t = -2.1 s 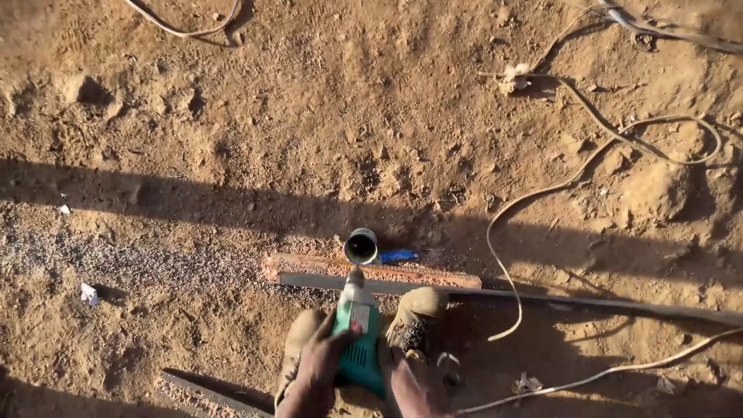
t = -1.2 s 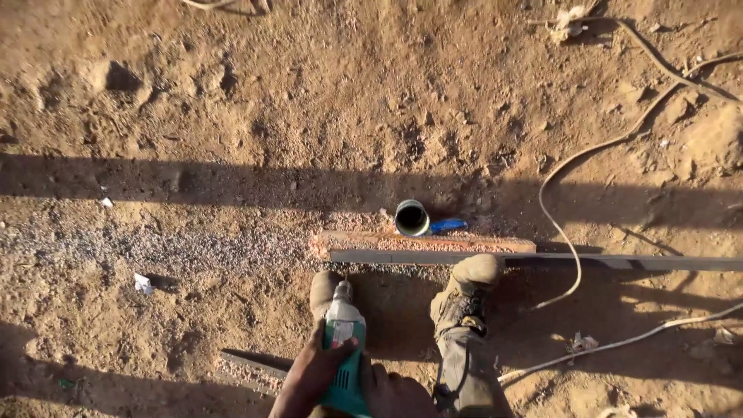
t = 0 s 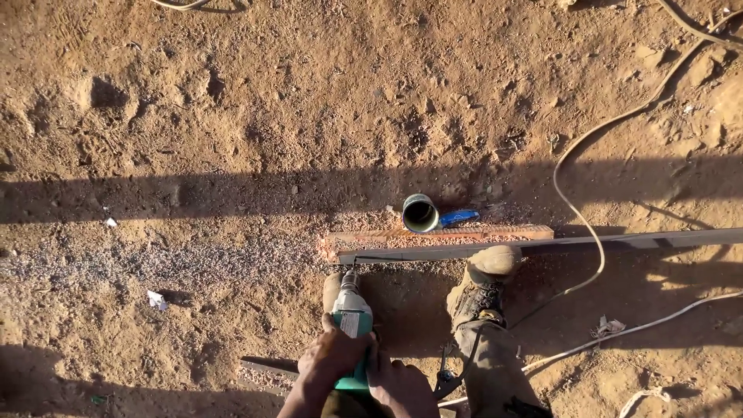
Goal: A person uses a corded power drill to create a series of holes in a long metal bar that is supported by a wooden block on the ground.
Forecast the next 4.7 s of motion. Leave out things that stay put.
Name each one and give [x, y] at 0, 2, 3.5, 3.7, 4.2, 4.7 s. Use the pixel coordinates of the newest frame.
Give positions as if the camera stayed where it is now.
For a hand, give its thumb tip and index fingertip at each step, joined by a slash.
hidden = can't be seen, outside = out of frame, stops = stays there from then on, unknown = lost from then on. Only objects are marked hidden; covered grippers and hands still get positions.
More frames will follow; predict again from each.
green corded power drill: [352, 327] [347, 313] stops
left hand: [371, 333]/[334, 318] [367, 323]/[324, 292] [368, 320]/[327, 293] [369, 317]/[329, 293] [366, 322]/[322, 294] [366, 323]/[322, 293]
right hand: [380, 373]/[375, 339] [368, 386]/[370, 352] [370, 364]/[371, 333] [371, 364]/[371, 332] [367, 358]/[368, 328] [366, 354]/[367, 327]

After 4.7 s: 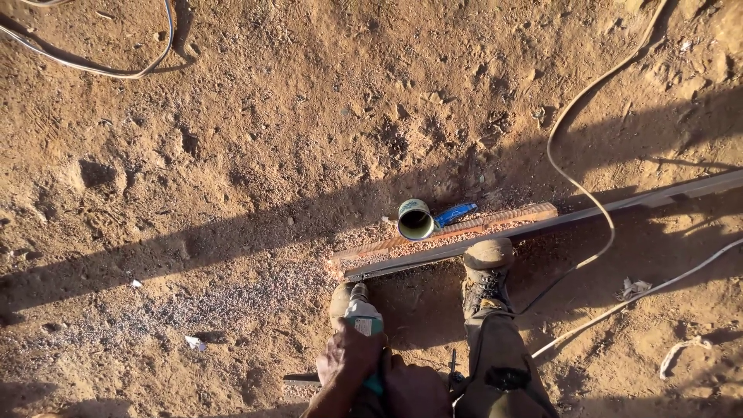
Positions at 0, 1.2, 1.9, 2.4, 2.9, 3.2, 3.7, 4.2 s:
green corded power drill: [365, 332] [393, 345] [409, 339] [408, 338] [413, 333] stops
left hand: [382, 339]/[336, 316] [411, 348]/[371, 315] [426, 342]/[390, 316] [425, 337]/[392, 314] [428, 330]/[396, 309] [428, 326]/[388, 302] [436, 316]/[399, 312] [428, 327]/[387, 307]
right hand: [384, 375]/[381, 347] [421, 390]/[410, 355] [437, 391]/[426, 348] [436, 388]/[428, 346] [444, 387]/[434, 342] [443, 388]/[434, 342] [443, 385]/[434, 340] [439, 381]/[436, 353]

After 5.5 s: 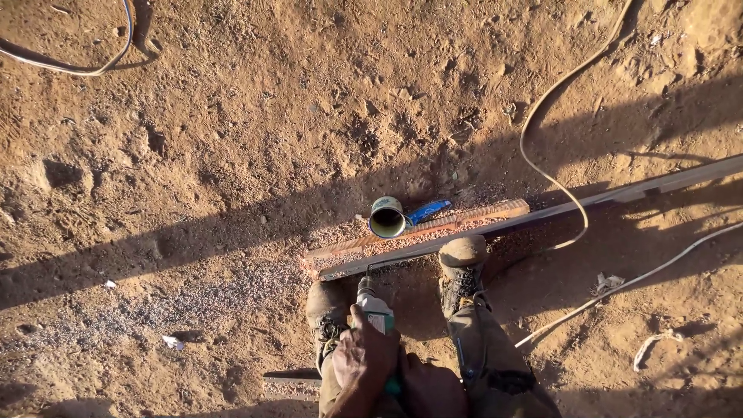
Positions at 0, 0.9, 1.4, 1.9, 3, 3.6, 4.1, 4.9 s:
green corded power drill: [376, 326] [377, 325] [374, 325] [374, 323] [375, 317] [374, 330] [402, 340] [404, 344]
left hand: [391, 330]/[349, 304] [392, 330]/[350, 303] [389, 328]/[348, 305] [390, 325]/[347, 303] [388, 319]/[352, 307] [396, 335]/[359, 304] [424, 341]/[386, 309] [426, 344]/[385, 316]

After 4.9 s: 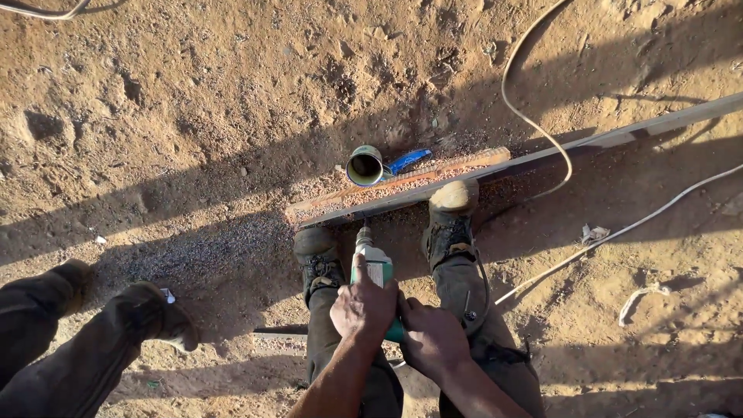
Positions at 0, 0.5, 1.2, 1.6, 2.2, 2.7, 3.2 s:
green corded power drill: [374, 278] [389, 276] [388, 271] [392, 265] [395, 261] [386, 249] [384, 247]
left hand: [394, 276]/[357, 252] [406, 282]/[374, 258] [407, 273]/[372, 248] [412, 268]/[375, 239] [418, 259]/[380, 231] [405, 246]/[367, 224] [401, 240]/[366, 223]
right hand: [408, 332]/[396, 292] [420, 341]/[411, 295] [428, 330]/[410, 283] [424, 322]/[413, 284] [414, 310]/[413, 282] [413, 308]/[412, 288] [413, 304]/[414, 290]

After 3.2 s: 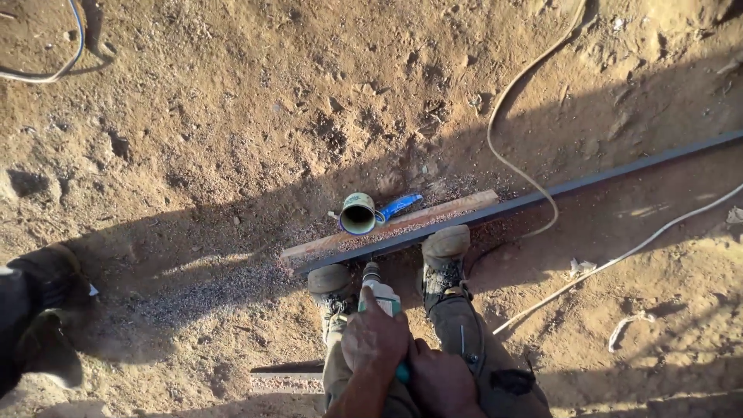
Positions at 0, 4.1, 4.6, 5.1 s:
green corded power drill: [381, 311] [411, 354] [413, 370] [412, 359]
left hand: [398, 310]/[363, 290] [429, 353]/[386, 336] [426, 369]/[386, 340] [423, 363]/[391, 336]
right hand: [411, 366]/[411, 349] [452, 397]/[444, 382] outside/[441, 392] [459, 403]/[444, 382]

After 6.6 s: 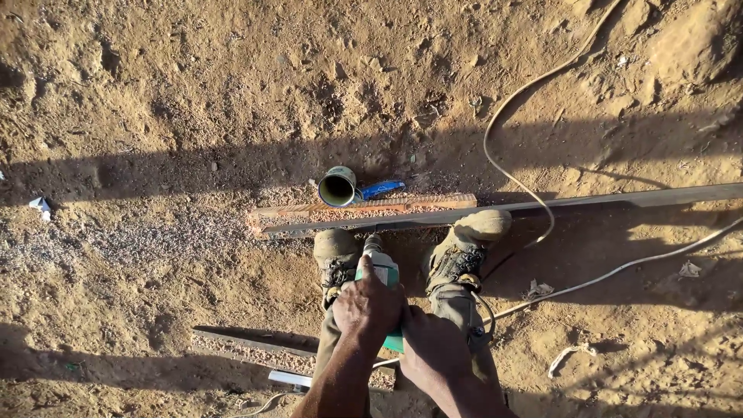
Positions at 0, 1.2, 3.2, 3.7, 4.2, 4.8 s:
green corded power drill: [378, 284] [383, 275] [386, 272] [388, 254] [388, 268] [428, 286]
left hand: [399, 282]/[363, 255] [409, 270]/[369, 244] [408, 269]/[365, 249] [411, 255]/[376, 242] [405, 259]/[373, 241] [448, 288]/[415, 258]
right hand: [414, 344]/[404, 310] [397, 336]/[400, 321] unknown

